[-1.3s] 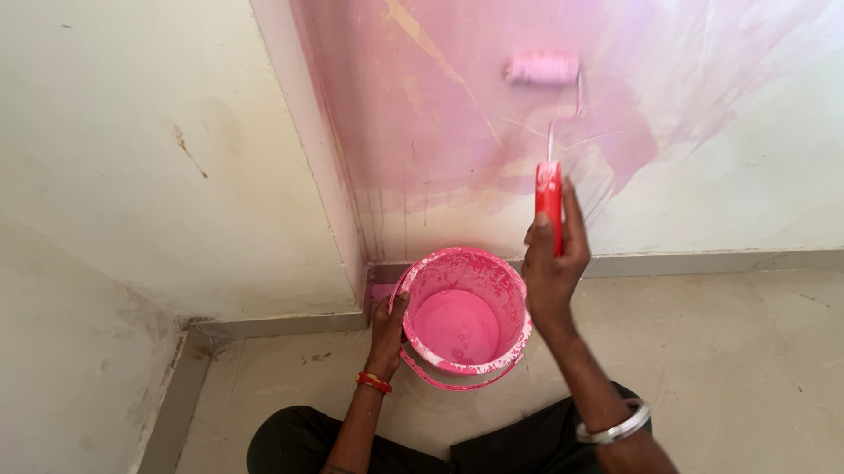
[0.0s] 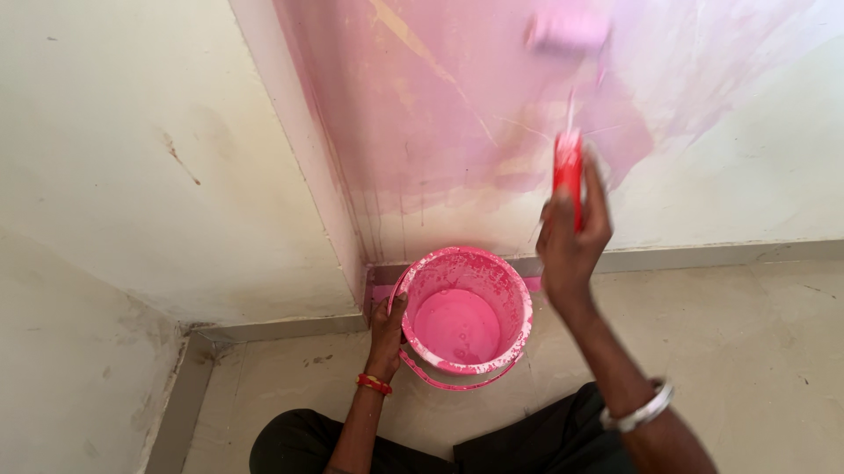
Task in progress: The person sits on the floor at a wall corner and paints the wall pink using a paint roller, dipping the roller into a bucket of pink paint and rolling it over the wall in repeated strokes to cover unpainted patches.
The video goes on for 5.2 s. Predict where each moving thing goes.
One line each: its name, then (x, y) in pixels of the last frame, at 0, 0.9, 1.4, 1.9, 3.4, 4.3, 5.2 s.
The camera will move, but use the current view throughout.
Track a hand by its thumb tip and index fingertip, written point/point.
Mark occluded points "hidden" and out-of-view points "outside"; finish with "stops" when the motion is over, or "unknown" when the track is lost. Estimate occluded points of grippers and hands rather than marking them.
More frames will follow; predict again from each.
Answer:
paint roller with red handle: (568, 136) (618, 44) (561, 185) outside (628, 70) (625, 36) (583, 85)
right hand: (562, 192)/(585, 154) (602, 117)/(632, 73) (558, 224)/(577, 189) (653, 13)/outside (623, 126)/(648, 83) (618, 97)/(644, 45) (577, 138)/(600, 92)

